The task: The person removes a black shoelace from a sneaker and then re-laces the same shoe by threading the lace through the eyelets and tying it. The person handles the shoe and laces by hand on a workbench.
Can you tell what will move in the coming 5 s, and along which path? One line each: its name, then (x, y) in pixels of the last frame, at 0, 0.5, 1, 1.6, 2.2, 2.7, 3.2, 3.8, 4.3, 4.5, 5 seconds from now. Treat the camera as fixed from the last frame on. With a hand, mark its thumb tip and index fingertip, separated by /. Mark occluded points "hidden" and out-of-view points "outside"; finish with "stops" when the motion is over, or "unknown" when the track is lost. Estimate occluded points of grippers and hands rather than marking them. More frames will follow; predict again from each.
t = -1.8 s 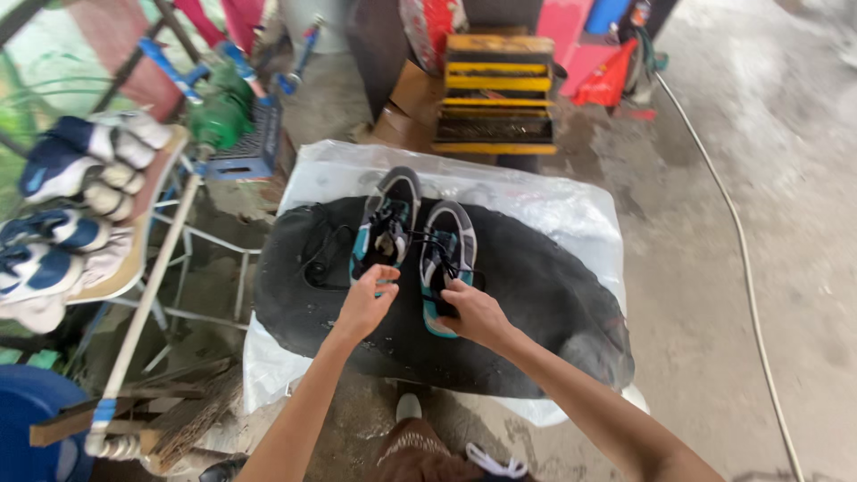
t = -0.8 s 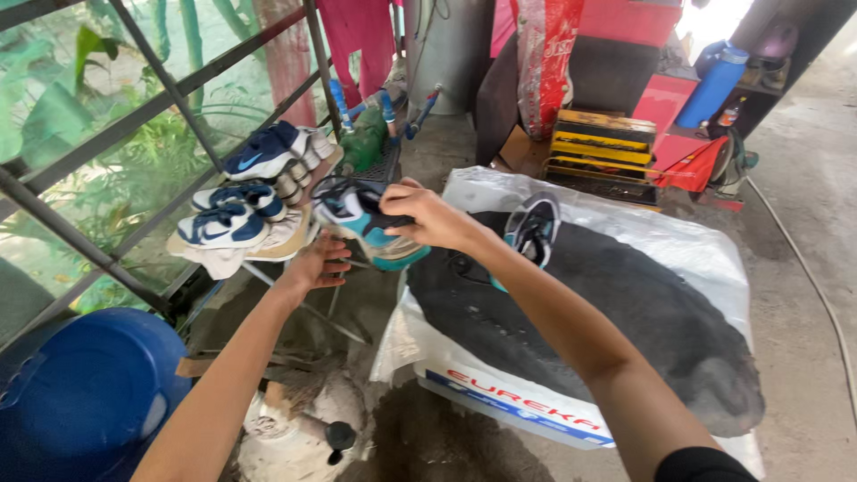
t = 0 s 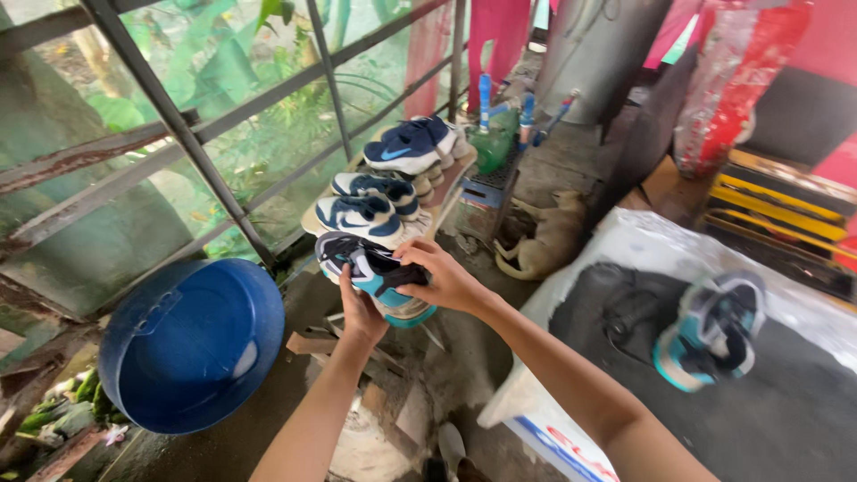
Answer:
teal, grey and black sneaker: (371, 276) (383, 174) (395, 178) (393, 154) (385, 166) stops
teal, grey and black sneaker: (710, 332) (710, 332) (710, 332) (710, 332) (710, 332) (710, 332) (710, 332) (710, 332) (710, 332) (710, 332) (693, 323)
left hand: (345, 268)/(381, 262) (368, 188)/(390, 184) (391, 202)/(379, 205) (403, 216)/(384, 181) (407, 246)/(377, 213) (396, 250)/(370, 216) (365, 326)/(351, 298) (419, 401)/(410, 367) (562, 421)/(561, 391) (617, 432)/(616, 405) (671, 381)/(671, 362)
right hand: (399, 296)/(401, 267) (412, 196)/(408, 182) (420, 193)/(413, 176) (413, 196)/(410, 169) (411, 239)/(395, 219) (408, 251)/(396, 225) (420, 308)/(410, 289) (477, 384)/(472, 364) (632, 418)/(628, 398) (691, 421)/(688, 396) (712, 367)/(734, 343)

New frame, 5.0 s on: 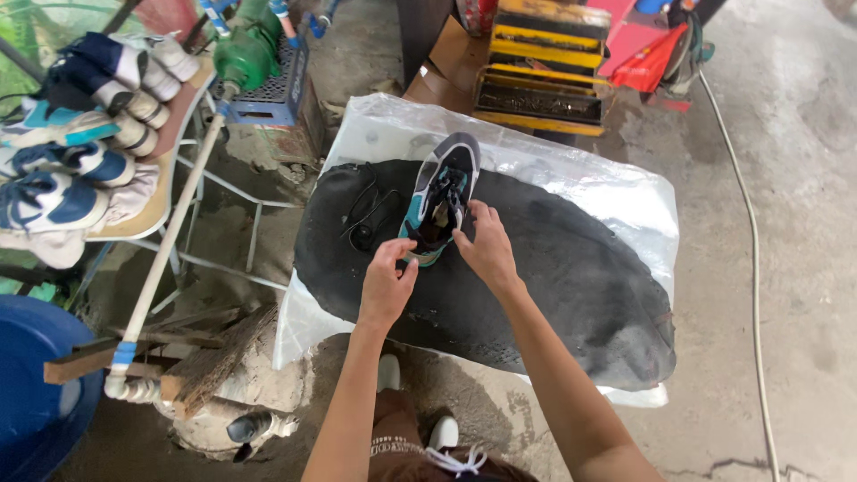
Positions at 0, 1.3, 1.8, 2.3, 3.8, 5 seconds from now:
teal, grey and black sneaker: (441, 198) (459, 204) (456, 207) (457, 209) (454, 214) (460, 216)
black shoelace: (366, 221) (366, 221) (366, 221) (366, 221) (366, 221) (397, 224)
left hand: (416, 261)/(414, 244) (438, 210)/(426, 206) (438, 206)/(426, 202) (443, 206)/(431, 205) (439, 225)/(455, 205) (389, 207)/(399, 209)
right hand: (456, 233)/(471, 205) (449, 242)/(450, 222) (467, 212)/(462, 194) (453, 250)/(443, 232) (474, 186)/(462, 163) (506, 215)/(512, 189)

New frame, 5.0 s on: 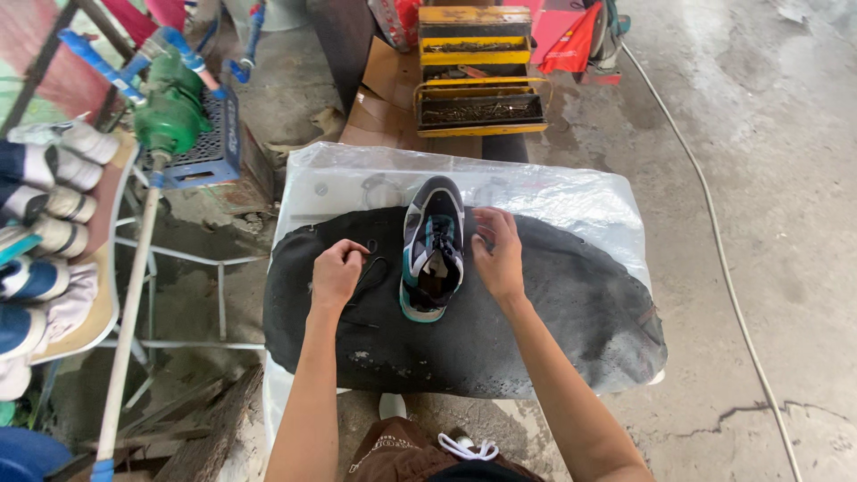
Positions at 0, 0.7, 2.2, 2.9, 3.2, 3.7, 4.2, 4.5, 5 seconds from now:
black shoelace: (364, 272) (424, 279) (488, 311) (422, 305) (466, 288) (542, 221) (516, 240) (498, 230) (485, 246)
left hand: (352, 253)/(364, 252) (387, 293)/(385, 316) (392, 321)/(398, 332) (361, 303)/(368, 317) (356, 289)/(367, 303) (436, 221)/(442, 234) (495, 230)/(489, 242) (479, 230)/(471, 246) (400, 254)/(402, 276)
right hand: (473, 238)/(473, 212) (506, 245)/(503, 249) (546, 282)/(555, 275) (480, 312)/(480, 324) (526, 290)/(526, 295) (605, 225)/(603, 229) (528, 257)/(526, 210) (520, 231)/(516, 237) (561, 230)/(557, 228)

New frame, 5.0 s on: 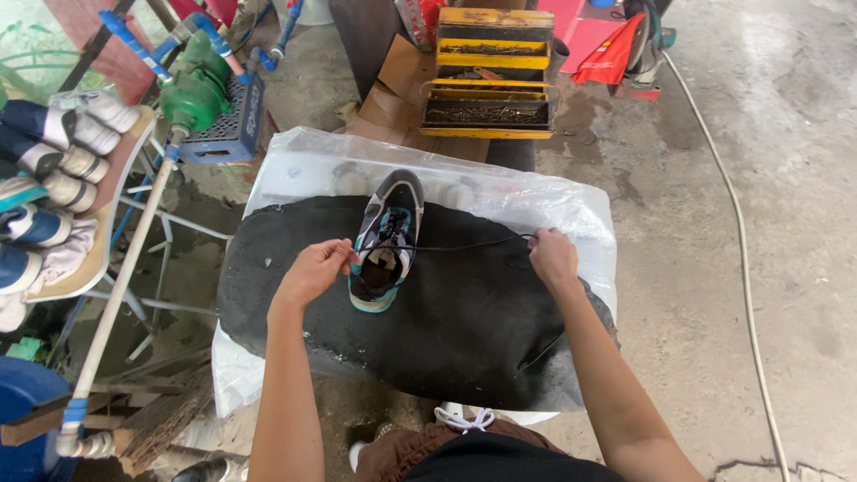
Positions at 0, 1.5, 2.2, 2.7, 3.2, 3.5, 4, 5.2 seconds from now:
teal, grey and black sneaker: (386, 241) (343, 234) (322, 229) (334, 234) (345, 239) stops
black shoelace: (449, 246) (500, 251) (463, 243) (479, 248) (487, 245) stops
left hand: (352, 242)/(356, 264) (328, 228)/(321, 205) (338, 216)/(341, 208) (332, 215)/(322, 200) (343, 218)/(335, 214) (339, 217)/(334, 214) (332, 212)/(332, 210) (336, 209)/(334, 211)
right hand: (535, 241)/(533, 239) (393, 227)/(392, 228) (360, 228)/(357, 223) (365, 200)/(363, 193) (354, 201)/(356, 195) (362, 205)/(362, 202) (352, 208)/(346, 200) (351, 214)/(348, 207)

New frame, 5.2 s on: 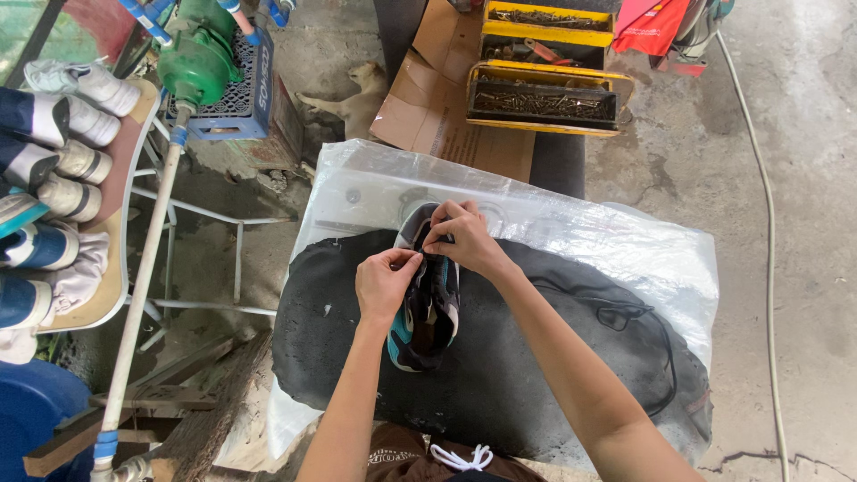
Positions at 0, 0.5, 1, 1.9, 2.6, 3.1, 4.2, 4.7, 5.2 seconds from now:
black shoelace: (613, 312) (614, 313) (615, 316) (511, 281) (578, 309) (461, 239) (560, 295) (574, 320) (580, 325)
left hand: (420, 256)/(414, 255) (413, 253)/(408, 254) (417, 258)/(415, 253) (299, 251)/(300, 242) (406, 238)/(408, 241) (340, 236)/(346, 244) (530, 362)/(540, 360) (566, 382)/(561, 379) (583, 368)/(577, 378)
right hand: (431, 255)/(427, 247) (435, 255)/(432, 244) (428, 253)/(429, 245) (443, 235)/(453, 231) (439, 241)/(446, 248) (509, 251)/(519, 242) (590, 346)/(595, 346) (589, 352)/(603, 349) (585, 344)/(583, 352)

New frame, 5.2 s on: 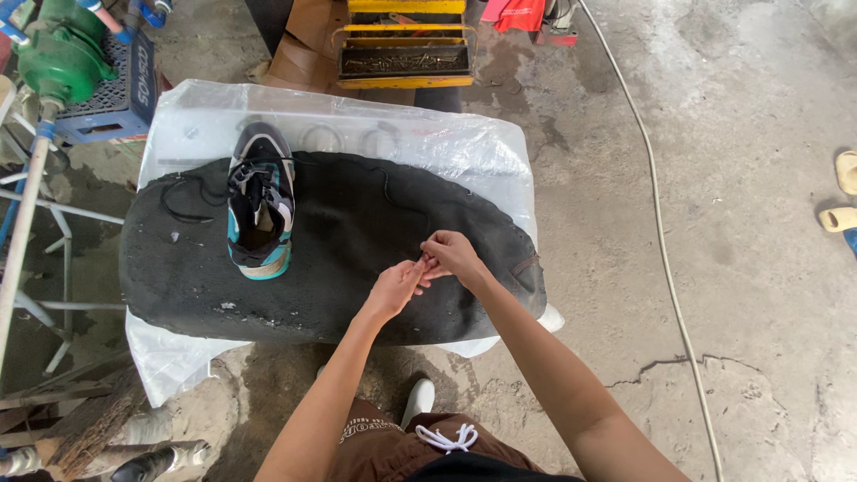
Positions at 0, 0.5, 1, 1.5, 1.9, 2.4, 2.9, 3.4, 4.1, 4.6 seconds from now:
black shoelace: (418, 228) (409, 209) (390, 210) (332, 183) (325, 193) (318, 207) stops
left hand: (422, 263)/(424, 278) (387, 256)/(389, 262) (368, 239)/(369, 247) (309, 180)/(313, 185) (264, 176)/(263, 175) (276, 191)/(271, 188) stops
right hand: (425, 245)/(426, 254) (430, 233)/(434, 222) (368, 237)/(364, 237) (343, 183)/(337, 177) (291, 166)/(290, 159) (284, 174)/(281, 170) (282, 175)/(282, 175) stops

